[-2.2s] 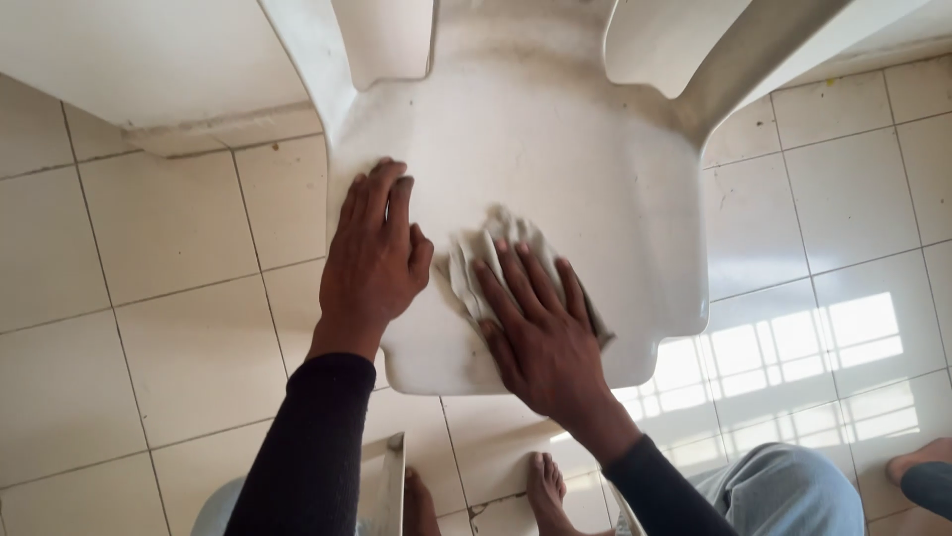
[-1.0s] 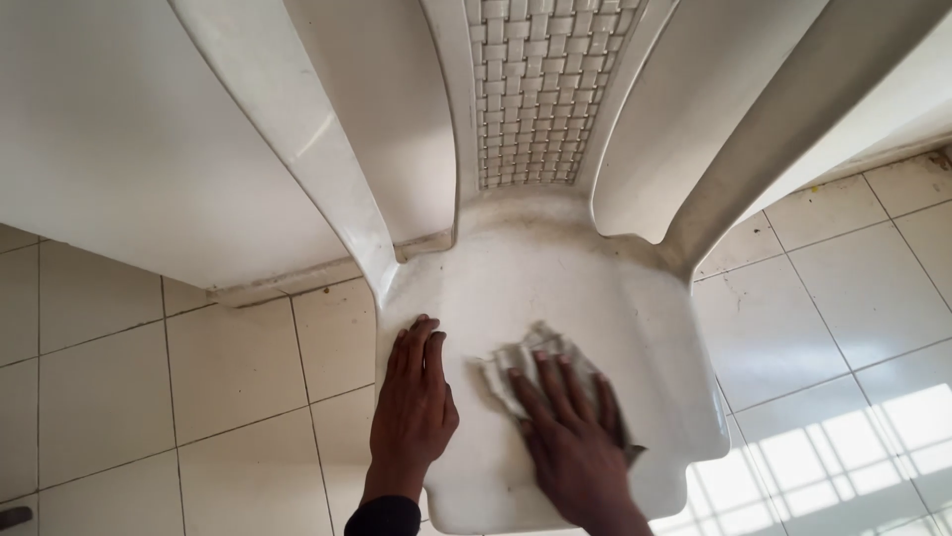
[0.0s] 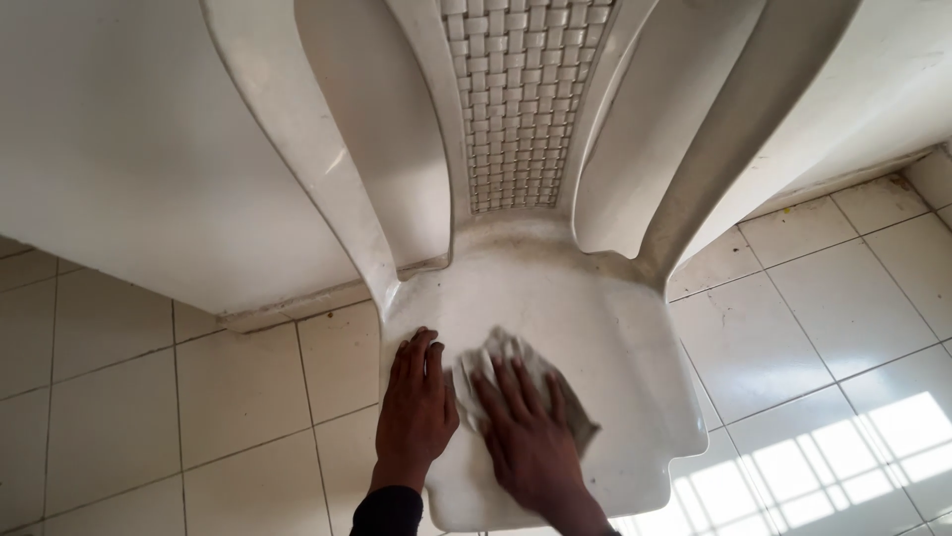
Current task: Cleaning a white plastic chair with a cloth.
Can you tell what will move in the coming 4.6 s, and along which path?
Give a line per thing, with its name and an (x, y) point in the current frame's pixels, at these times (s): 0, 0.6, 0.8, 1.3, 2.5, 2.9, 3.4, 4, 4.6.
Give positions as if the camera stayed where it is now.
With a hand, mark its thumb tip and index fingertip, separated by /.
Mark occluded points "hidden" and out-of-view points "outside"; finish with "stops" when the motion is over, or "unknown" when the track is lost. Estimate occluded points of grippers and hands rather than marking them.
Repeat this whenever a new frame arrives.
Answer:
grey folded cleaning cloth: (521, 396) (569, 421) (591, 309) (610, 330) (617, 349) (511, 450) (645, 423) (622, 398) (645, 413)
left hand: (441, 381)/(437, 341) (439, 378)/(435, 339) (441, 380)/(436, 341) (440, 381)/(438, 341) (435, 385)/(436, 345) (433, 387)/(434, 347) (442, 383)/(440, 345) (460, 392)/(446, 351) (503, 419)/(459, 376)
right hand: (500, 428)/(495, 376) (521, 431)/(523, 377) (548, 324)/(560, 271) (564, 338)/(577, 287) (568, 365)/(578, 313) (479, 489)/(471, 427) (598, 452)/(605, 393) (582, 426)/(586, 378) (604, 427)/(615, 395)

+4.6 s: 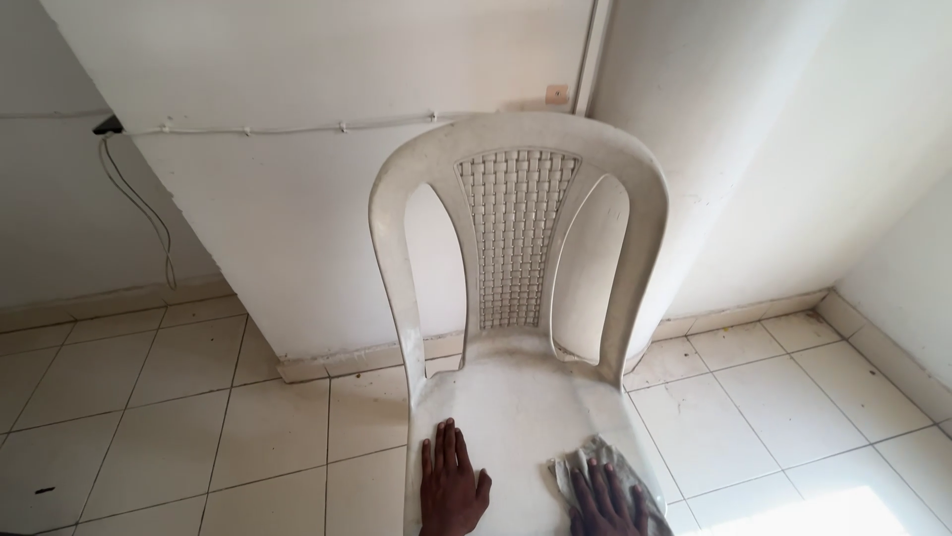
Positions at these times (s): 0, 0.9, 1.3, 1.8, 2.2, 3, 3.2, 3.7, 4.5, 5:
grey folded cleaning cloth: (605, 490) (599, 420) (553, 421) (583, 407) (554, 444) (595, 402) (602, 407) (606, 420) (555, 468) (567, 433)
left hand: (483, 472)/(453, 430) (483, 438)/(458, 396) (482, 415)/(469, 389) (471, 407)/(469, 384) (465, 398)/(468, 382) (464, 400)/(466, 386) (466, 402)/(466, 386) stops
right hand: (571, 504)/(579, 467) (570, 457)/(563, 409) (538, 463)/(510, 427) (563, 434)/(550, 386) (549, 482)/(517, 441) (574, 434)/(558, 391) (580, 439)/(563, 401) (583, 437)/(572, 403) (548, 495)/(524, 441) (547, 437)/(546, 396)

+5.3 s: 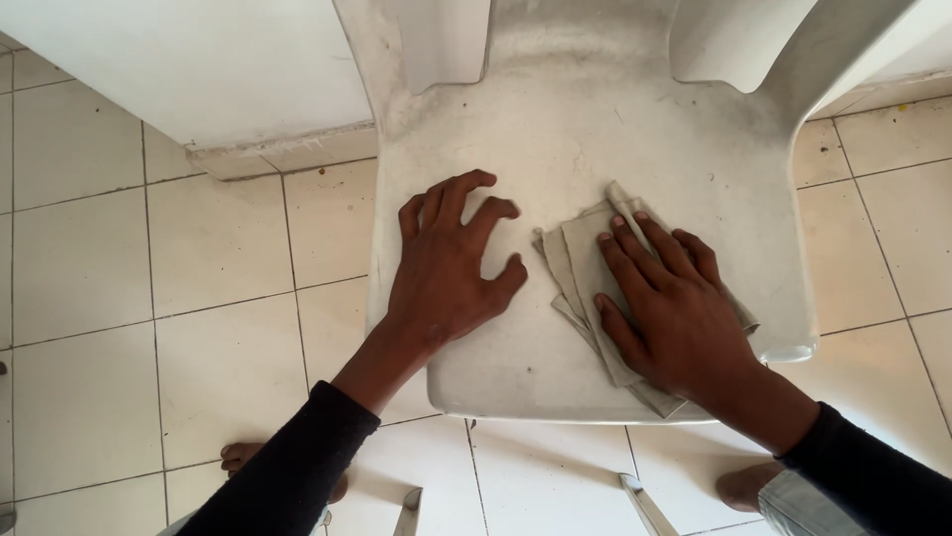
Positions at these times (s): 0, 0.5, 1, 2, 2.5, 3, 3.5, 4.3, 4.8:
grey folded cleaning cloth: (640, 298) (637, 311) (691, 233) (621, 194) (639, 192) (564, 255) (641, 152) (484, 341) (562, 222)
left hand: (515, 265)/(511, 218) (544, 284)/(545, 271) (486, 221)/(488, 219) (469, 219)/(482, 210) (442, 210)/(460, 200) (442, 206)/(460, 200) (445, 212)/(460, 201) (445, 222)/(445, 193) (450, 225)/(446, 193)
right hand: (601, 301)/(606, 235) (591, 327)/(581, 255) (672, 254)/(683, 185) (616, 320)/(607, 244) (647, 285)/(646, 224) (614, 340)/(596, 291) (644, 264)/(649, 191) (552, 430)/(506, 359) (577, 360)/(558, 278)

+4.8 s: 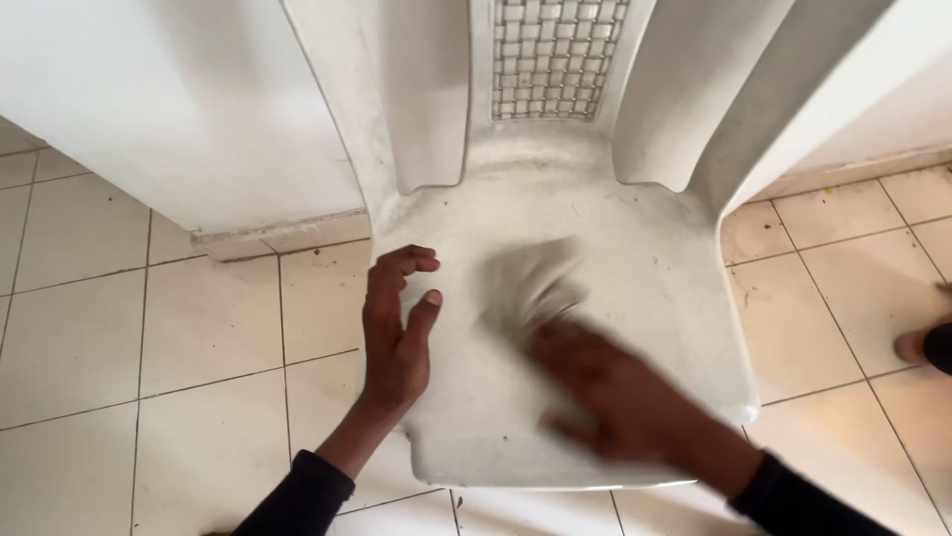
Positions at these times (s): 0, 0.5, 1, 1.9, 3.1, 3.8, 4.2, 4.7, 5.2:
grey folded cleaning cloth: (533, 295) (647, 204) (537, 271) (529, 316) (556, 347) (537, 347) (415, 280) (495, 325) (612, 429)
left hand: (434, 299)/(431, 271) (439, 299)/(434, 270) (434, 296)/(428, 262) (434, 289)/(430, 264) (509, 350)/(515, 320) (558, 445)/(562, 362) (470, 339)/(448, 274) (531, 393)/(526, 323) outside/(621, 438)
right hand: (550, 421)/(530, 344) (657, 301)/(662, 253) (599, 338)/(579, 281) (568, 334)/(593, 293) (608, 351)/(597, 330) (647, 297)/(643, 259) (662, 279)/(676, 237) (680, 277)/(680, 242) (685, 267)/(681, 240)

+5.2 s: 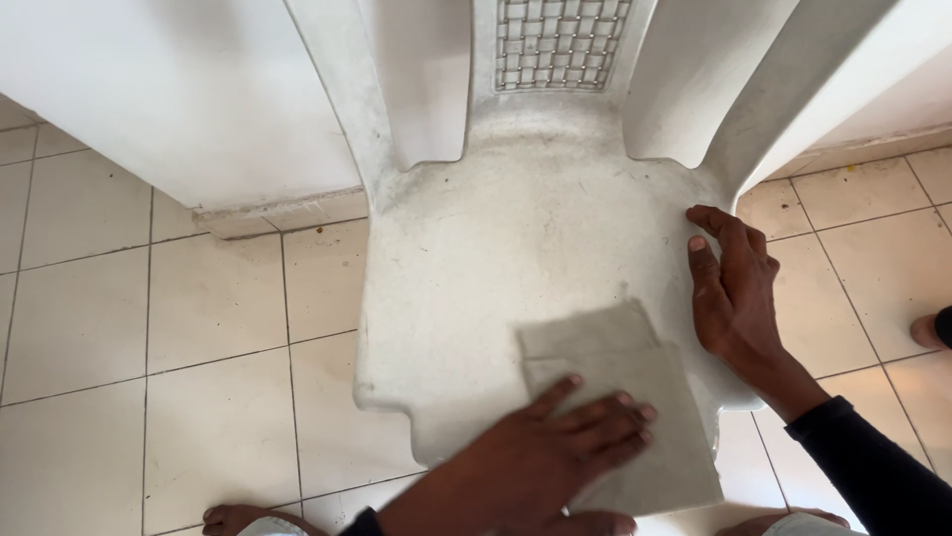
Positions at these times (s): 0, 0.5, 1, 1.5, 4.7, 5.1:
grey folded cleaning cloth: (617, 409) (460, 271) (481, 277) (599, 386) (608, 199) (603, 246)
left hand: (618, 523)/(625, 418) (511, 356)/(493, 271) (524, 350)/(508, 274) (566, 454)/(603, 412) unknown
right hand: (698, 242)/(693, 213) (701, 236)/(686, 215) (725, 245)/(691, 233) (690, 282)/(651, 270) (577, 260)/(579, 189) (581, 312)/(582, 249)

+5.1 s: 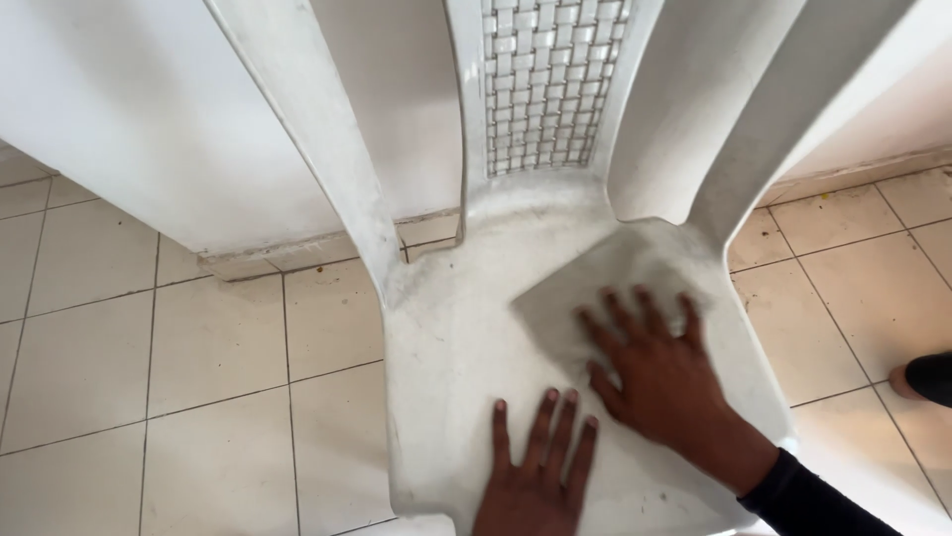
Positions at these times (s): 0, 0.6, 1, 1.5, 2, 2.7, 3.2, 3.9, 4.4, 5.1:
grey folded cleaning cloth: (617, 301) (523, 430) (612, 301) (636, 289) (603, 372) (648, 344) (492, 468) (634, 258) (595, 305) (623, 292)
left hand: (573, 478)/(577, 416) (498, 373)/(504, 345) (505, 385)/(515, 358) (484, 352)/(473, 326) (484, 351)/(467, 330) (510, 347)/(486, 330) (515, 358)/(494, 337) (529, 482)/(527, 316) (485, 375)/(457, 263) (452, 320)/(437, 276)
right hand: (599, 367)/(597, 303) (530, 493)/(514, 412) (586, 365)/(590, 298) (623, 361)/(614, 298) (628, 443)/(597, 374) (639, 418)/(632, 345) outside/(473, 462) (625, 318)/(629, 256) (589, 379)/(581, 313) (607, 351)/(597, 300)

